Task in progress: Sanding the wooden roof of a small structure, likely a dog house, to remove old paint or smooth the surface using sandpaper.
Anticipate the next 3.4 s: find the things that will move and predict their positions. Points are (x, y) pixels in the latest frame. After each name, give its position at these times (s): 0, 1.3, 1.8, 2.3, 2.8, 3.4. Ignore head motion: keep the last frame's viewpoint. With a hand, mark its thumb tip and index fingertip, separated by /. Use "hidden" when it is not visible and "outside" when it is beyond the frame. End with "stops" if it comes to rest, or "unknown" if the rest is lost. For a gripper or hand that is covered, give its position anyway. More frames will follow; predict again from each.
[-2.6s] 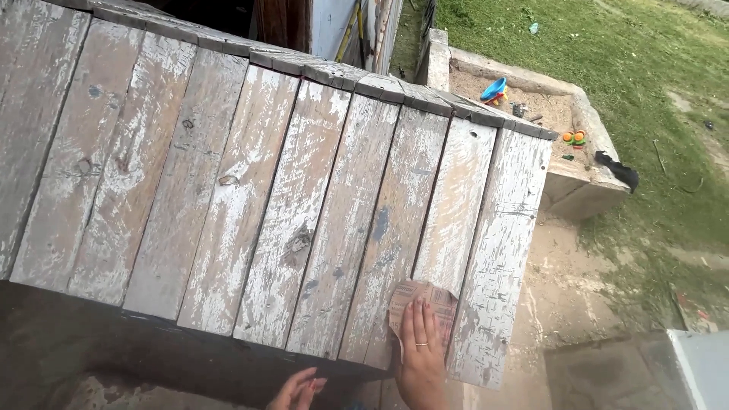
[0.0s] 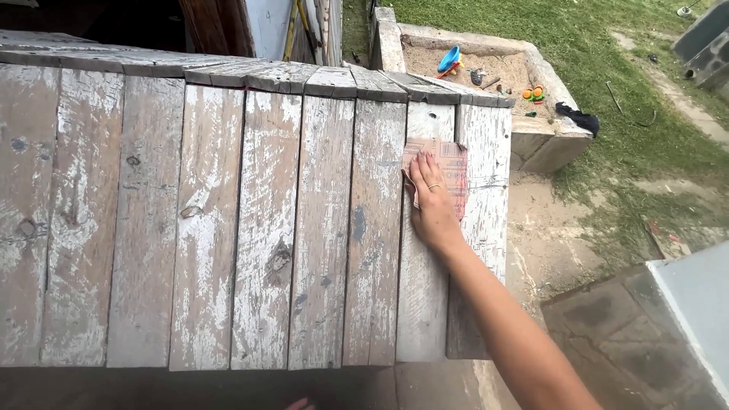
pinkish sheet of sandpaper: (437, 178) (424, 329) stops
right hand: (410, 195)/(411, 168) (434, 358)/(396, 333) (438, 355)/(404, 331) (428, 361)/(402, 337) (428, 358)/(401, 331) (427, 360)/(396, 332)

